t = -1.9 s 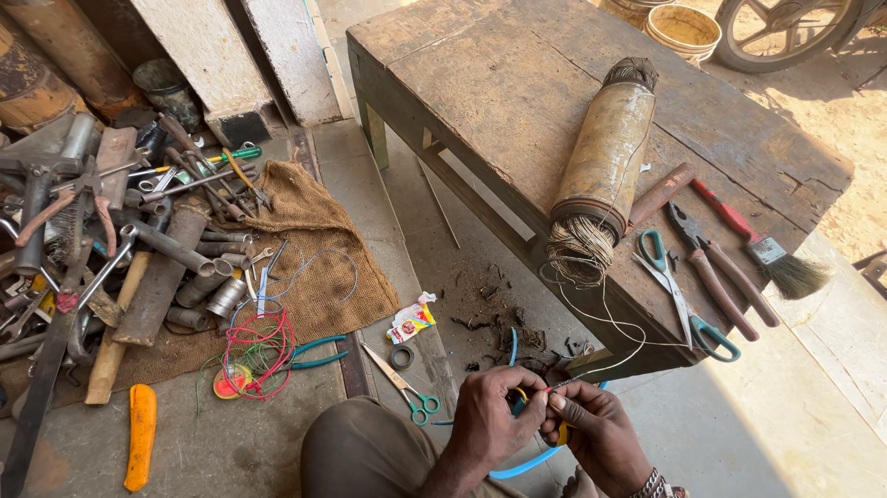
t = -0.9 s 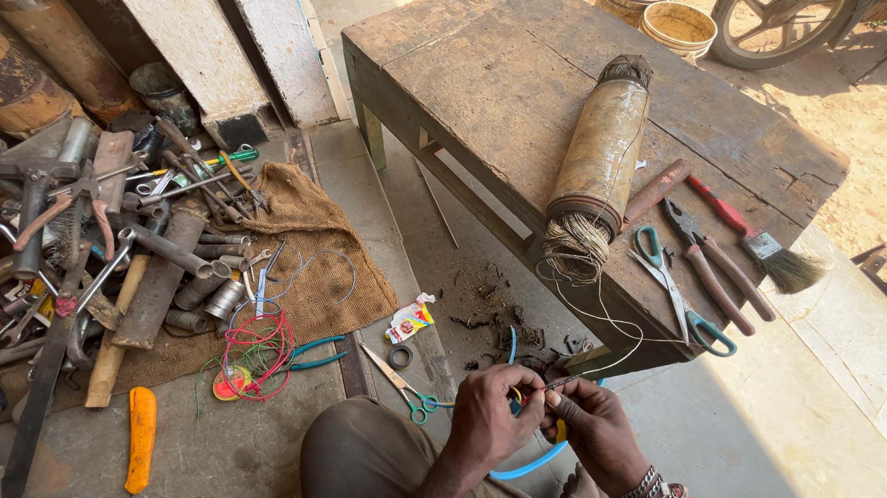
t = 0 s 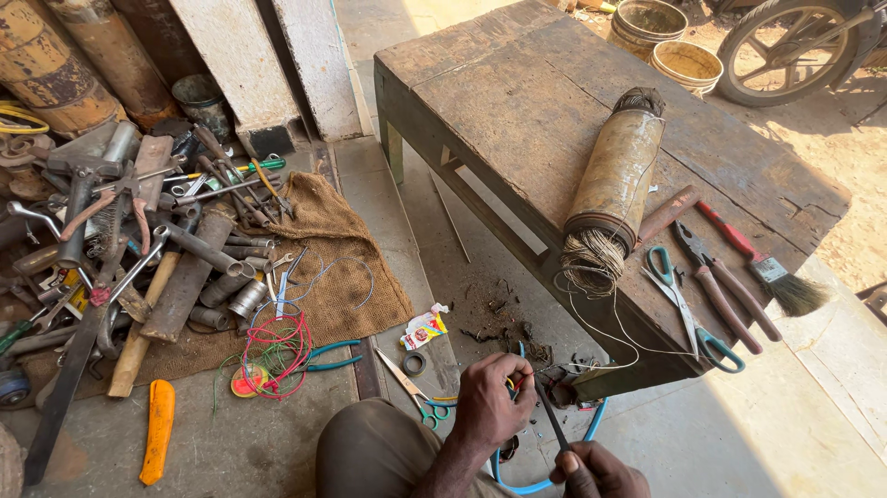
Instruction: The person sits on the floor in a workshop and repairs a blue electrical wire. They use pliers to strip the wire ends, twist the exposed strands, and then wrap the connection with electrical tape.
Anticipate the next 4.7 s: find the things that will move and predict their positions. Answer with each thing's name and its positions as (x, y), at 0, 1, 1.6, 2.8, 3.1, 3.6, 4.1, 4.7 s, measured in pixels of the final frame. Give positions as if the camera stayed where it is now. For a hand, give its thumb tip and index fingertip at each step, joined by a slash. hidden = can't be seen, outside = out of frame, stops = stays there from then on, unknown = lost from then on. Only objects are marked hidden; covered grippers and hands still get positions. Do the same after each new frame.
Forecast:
blue electrical cable: (538, 486) (553, 462) (540, 456) (547, 451) (533, 454) (531, 452) (534, 457) (540, 458)
black tape strip with yellow backing: (557, 430) (538, 399) (564, 389) (557, 380) (549, 436) (560, 422) (581, 428) (549, 360)
thin white motor lead wire: (631, 347) (643, 335) (648, 335) (626, 342) (641, 340) (640, 343) (631, 347) (612, 341)
left hand: (531, 378)/(526, 376) (540, 376)/(541, 376) (545, 382)/(544, 382) (542, 386)/(542, 383) (537, 384)/(537, 383) (538, 382)/(537, 380) (525, 368)/(523, 366) (539, 387)/(532, 376)
right hand: (566, 448)/(562, 452) (588, 404)/(590, 396) (565, 412)/(572, 390) (556, 343)/(547, 344) (565, 385)/(569, 377) (565, 432)/(562, 426) (601, 436)/(577, 436) (550, 347)/(542, 359)

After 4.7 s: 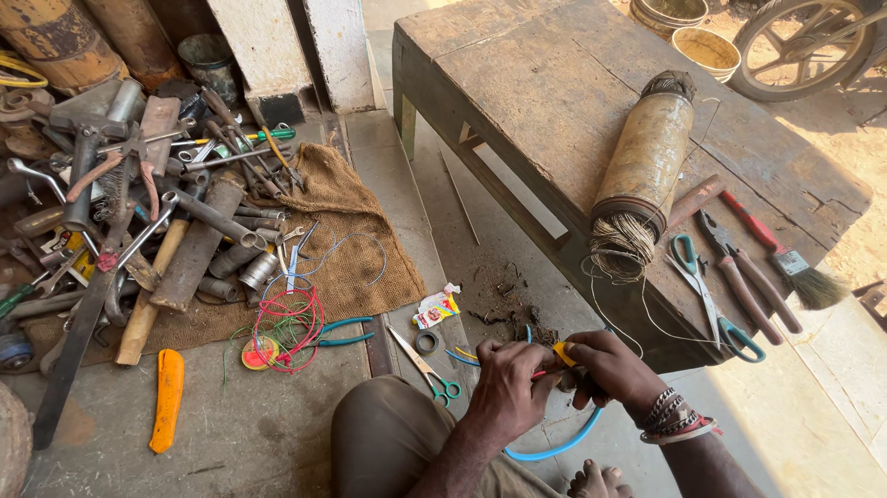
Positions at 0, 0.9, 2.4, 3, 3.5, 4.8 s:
blue electrical cable: (554, 451) (552, 447) (555, 448) (560, 443) (572, 445) (563, 448)
black tape strip with yellow backing: (563, 353) (573, 409) (565, 424) (602, 397) (563, 356) (570, 375)
thin white motor lead wire: (632, 339) (662, 347) (661, 347) (655, 345) (598, 303) (637, 344)
left hand: (555, 381)/(548, 370) (553, 375)/(555, 369) (559, 385)/(558, 380) (560, 384)/(553, 384) (574, 398)/(569, 397) (564, 387)/(561, 382)
right hand: (566, 340)/(555, 351) (581, 421)/(573, 427) (577, 405)/(570, 393) (623, 407)/(631, 406) (565, 364)/(548, 337) (573, 362)/(568, 372)

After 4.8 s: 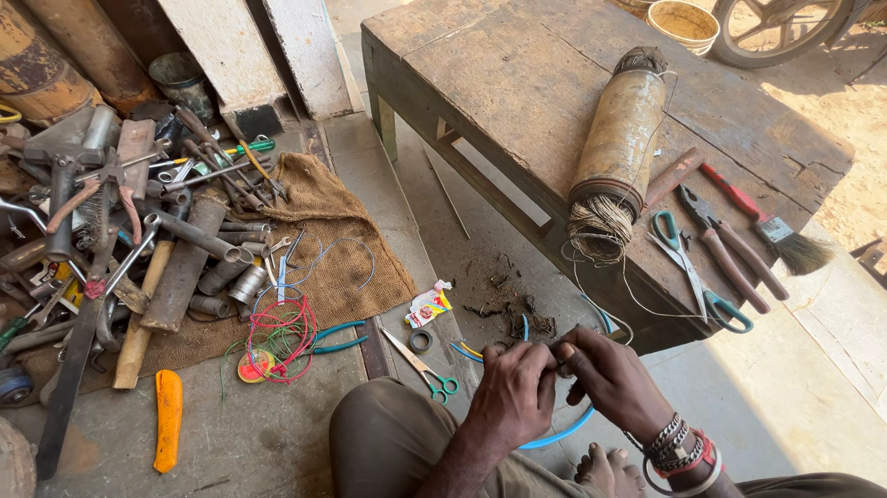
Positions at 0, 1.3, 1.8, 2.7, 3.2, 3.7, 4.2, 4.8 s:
black tape strip with yellow backing: (560, 362) (574, 361) (557, 387) (564, 358) (555, 398) (584, 386) (558, 341) (568, 417)
thin white motor lead wire: (624, 325) (635, 326) (636, 329) (622, 328) (634, 330) (628, 329) (582, 306) (630, 332)
left hand: (555, 375)/(552, 370) (558, 371)/(555, 366) (555, 367)/(550, 365) (553, 368)/(548, 361) (552, 365)/(552, 362) (541, 353)/(538, 350) (544, 363)/(537, 362) (548, 366)/(548, 362)
right hand: (561, 349)/(558, 359) (577, 357)/(575, 361) (581, 382)/(578, 362) (565, 344)/(566, 355) (569, 387)/(571, 357) (598, 391)/(586, 405) (573, 334)/(561, 336) (570, 390)/(559, 398)

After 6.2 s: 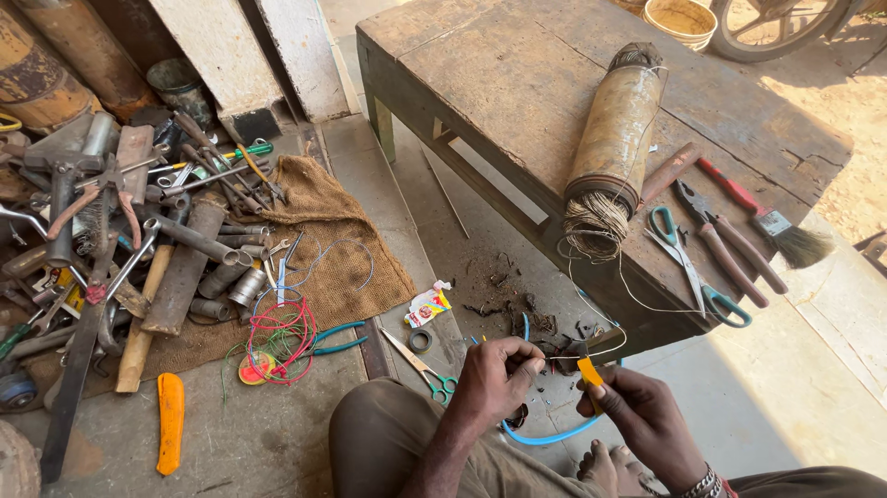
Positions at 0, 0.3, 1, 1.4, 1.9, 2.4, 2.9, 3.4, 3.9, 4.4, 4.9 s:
blue electrical cable: (552, 439) (547, 441) (551, 448) (551, 439) (551, 442) (563, 452) (569, 453) (564, 435) (556, 434) stops
black tape strip with yellow backing: (589, 372) (572, 388) (559, 407) (561, 389) (580, 392) (577, 396) (607, 380) (615, 370) (606, 389) (569, 396) (569, 397)
thin white motor lead wire: (619, 329) (623, 330) (618, 333) (625, 332) (626, 329) (622, 330) (644, 316) (647, 310) (625, 327) stops
left hand: (538, 362)/(535, 359) (542, 360)/(537, 365) (546, 376)/(537, 372) (555, 377)/(542, 375) (557, 378)/(551, 376) (556, 378)/(558, 377) (553, 390)/(559, 381) (558, 374)/(560, 371) (551, 363)/(551, 357) (557, 369)/(554, 357) (554, 372)/(557, 368)
right hand: (593, 385)/(580, 387) (579, 402)/(570, 393) (567, 411)/(555, 404) (563, 396)/(551, 404) (612, 366)/(594, 364) (607, 372)/(589, 375) (651, 350)/(634, 353) (659, 343)/(642, 343) (613, 367)/(595, 358) (573, 374)/(560, 373) (572, 374)/(559, 369)

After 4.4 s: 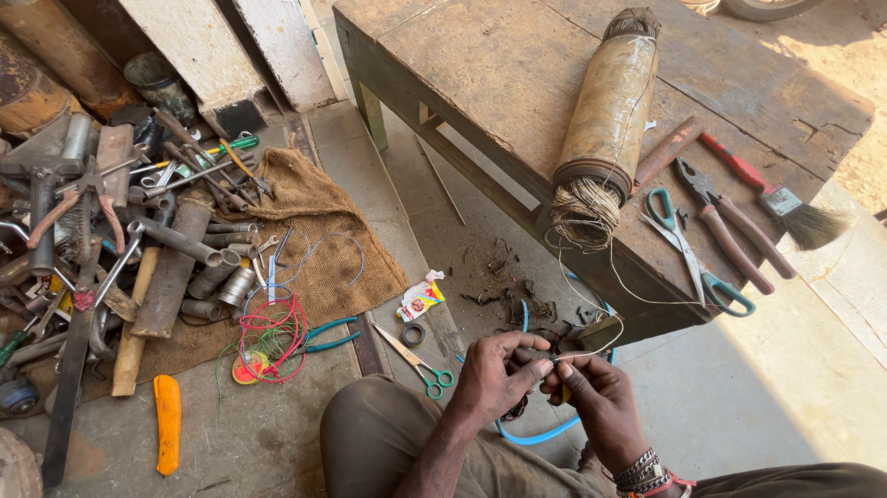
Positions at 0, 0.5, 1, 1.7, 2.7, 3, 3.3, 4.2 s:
blue electrical cable: (543, 436) (544, 437) (542, 442) (545, 437) (532, 450) (548, 439) (561, 415) (537, 423)
black tape strip with yellow backing: (563, 389) (562, 391) (564, 399) (555, 349) (554, 402) (557, 325) (540, 329) (536, 394)
thin white motor lead wire: (618, 321) (620, 320) (615, 324) (597, 320) (603, 321) (563, 276) (562, 279) (575, 301)
left hand: (546, 365)/(544, 351) (544, 368)/(548, 363) (538, 360)/(535, 358) (545, 372)/(541, 366) (541, 354)/(538, 355) (541, 363)/(537, 361) (544, 366)/(540, 361) (541, 377)/(539, 369)
right hand: (566, 367)/(554, 365) (565, 367)/(552, 362) (579, 417)/(571, 431) (559, 342)/(554, 360) (555, 416)/(556, 420) (550, 336)/(555, 331) (537, 324)/(539, 325) (557, 380)/(545, 367)

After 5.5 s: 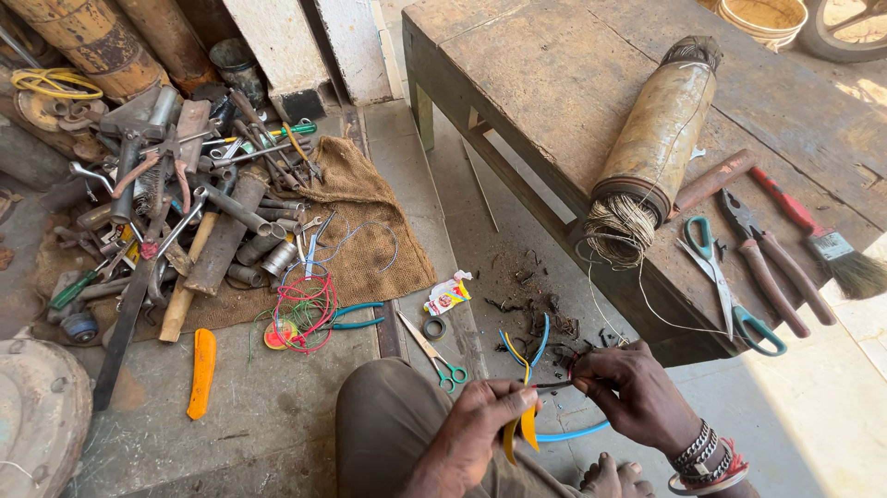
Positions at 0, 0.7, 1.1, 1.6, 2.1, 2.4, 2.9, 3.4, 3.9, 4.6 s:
black tape strip with yellow backing: (524, 426) (549, 369) (560, 401) (565, 415) (534, 428) (547, 368) (541, 362) (575, 381) (550, 374) (565, 401)
left hand: (532, 398)/(538, 409) (559, 348)/(560, 355) (553, 411)/(550, 413) (562, 391)/(567, 389) (539, 400)/(551, 405) (561, 349)/(570, 354) (555, 348)/(564, 352) (546, 343)/(555, 321) (560, 375)/(562, 367) (540, 395)/(556, 366)
right hand: (579, 385)/(579, 379) (577, 394)/(563, 376) (578, 386)/(577, 375) (579, 383)/(572, 375) (587, 376)/(577, 370) (582, 379)/(566, 362) (574, 386)/(557, 362) (593, 379)/(580, 358) (582, 380)/(573, 361) (590, 374)/(584, 364)

